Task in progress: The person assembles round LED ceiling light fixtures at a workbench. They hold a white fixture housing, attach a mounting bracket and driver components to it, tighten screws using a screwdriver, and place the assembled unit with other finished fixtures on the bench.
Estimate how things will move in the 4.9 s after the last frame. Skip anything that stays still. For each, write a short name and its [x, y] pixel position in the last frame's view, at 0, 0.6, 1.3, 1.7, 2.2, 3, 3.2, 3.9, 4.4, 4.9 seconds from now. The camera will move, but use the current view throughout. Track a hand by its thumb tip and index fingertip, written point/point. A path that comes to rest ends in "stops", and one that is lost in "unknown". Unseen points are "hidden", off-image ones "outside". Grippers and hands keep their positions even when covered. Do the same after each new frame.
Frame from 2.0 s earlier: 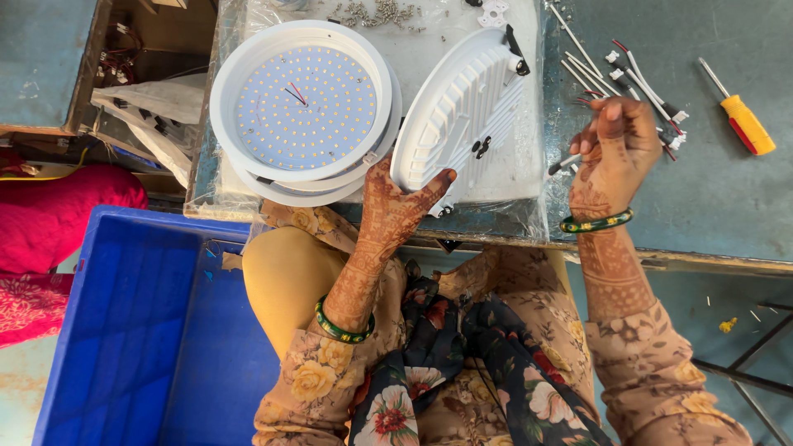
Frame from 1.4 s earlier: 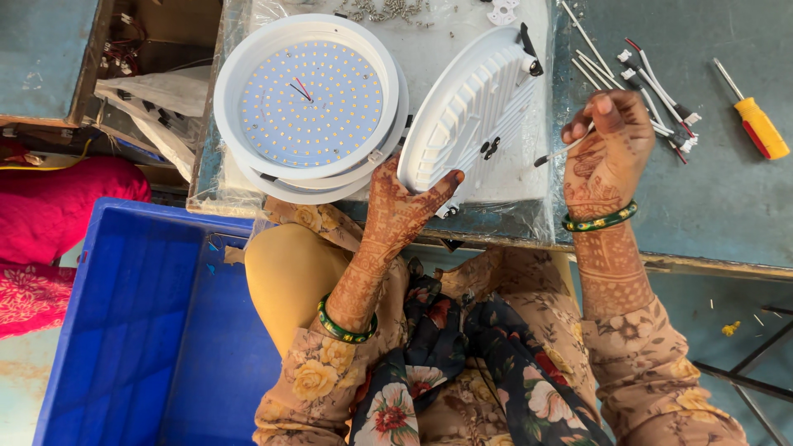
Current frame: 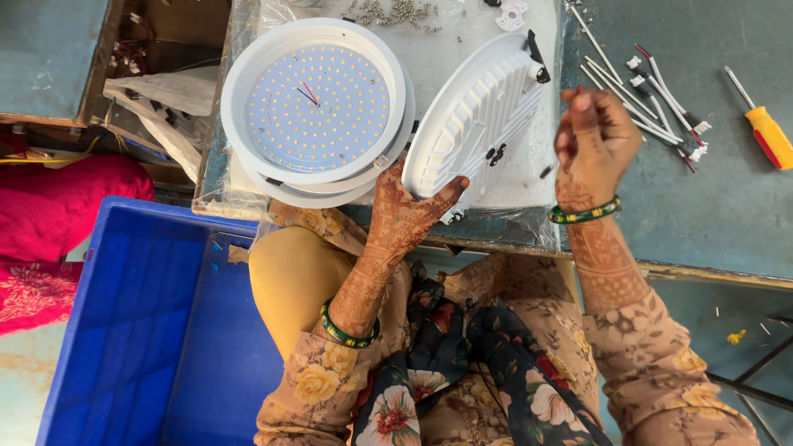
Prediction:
round white LED fixture housing: [472, 116] [475, 120] [479, 120] [485, 121] [490, 120] [492, 119] [496, 123] [531, 153] [552, 173] [533, 151]
white lead wire with connector: hidden [522, 179] [529, 182] [533, 182] [626, 163] [558, 205] [544, 214] [551, 247] [553, 226] [524, 233]
left hand: [463, 185]/[445, 164] [465, 186]/[449, 172] [467, 186]/[455, 162] [472, 188]/[458, 158] [476, 187]/[466, 153] [480, 187]/[468, 150] [482, 189]/[471, 155] [501, 218]/[507, 182] [502, 239]/[526, 200] [495, 223]/[507, 184]
right hand: [581, 99]/[571, 100] [501, 169]/[502, 169] [503, 163]/[510, 162] [508, 166]/[513, 163] [510, 164]/[524, 168] [519, 182]/[509, 157] [522, 184]/[515, 161] [538, 192]/[540, 188] [542, 208]/[557, 201] [527, 207]/[535, 198]

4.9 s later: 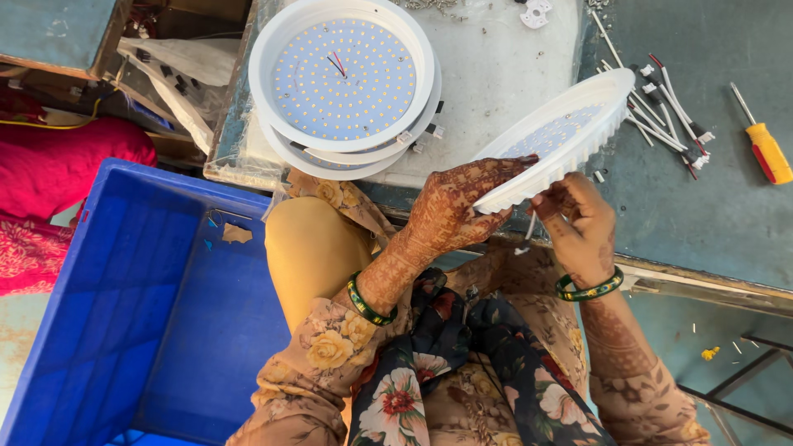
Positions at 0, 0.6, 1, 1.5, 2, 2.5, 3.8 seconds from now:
round white LED fixture housing: [553, 140] [553, 143] [545, 141] [546, 144] [545, 140] [550, 150] [376, 21]
white lead wire with connector: [532, 224] [527, 155] [520, 155] [518, 155] [542, 219] [552, 220] [347, 28]
left hand: [508, 209]/[525, 169] [506, 212]/[524, 171] [502, 209]/[513, 170] [499, 211]/[513, 174] [499, 208]/[512, 167] [501, 215]/[521, 176] [366, 122]/[379, 62]
right hand: [537, 198]/[545, 190] [552, 186]/[555, 184] [541, 187]/[553, 184] [544, 185]/[544, 186] [540, 187]/[540, 194] [546, 193]/[537, 193] [527, 215]/[519, 208]

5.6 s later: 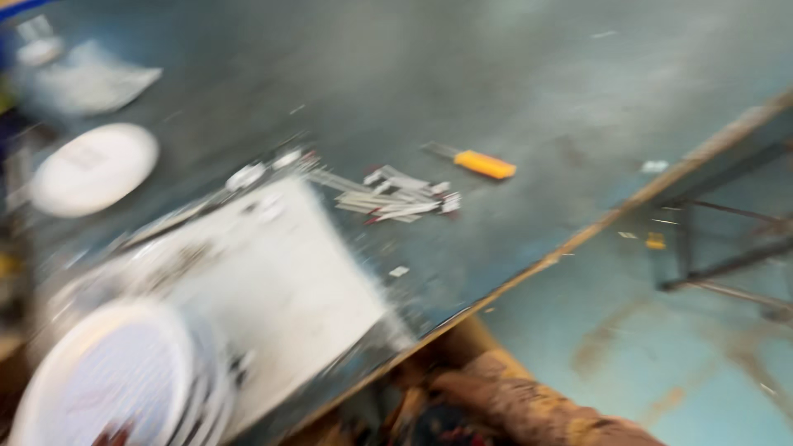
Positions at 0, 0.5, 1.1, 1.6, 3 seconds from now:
right hand: [380, 365]/[375, 358] [386, 382]/[379, 373] [386, 392]/[384, 371] [388, 404]/[407, 382] [390, 411]/[380, 380]

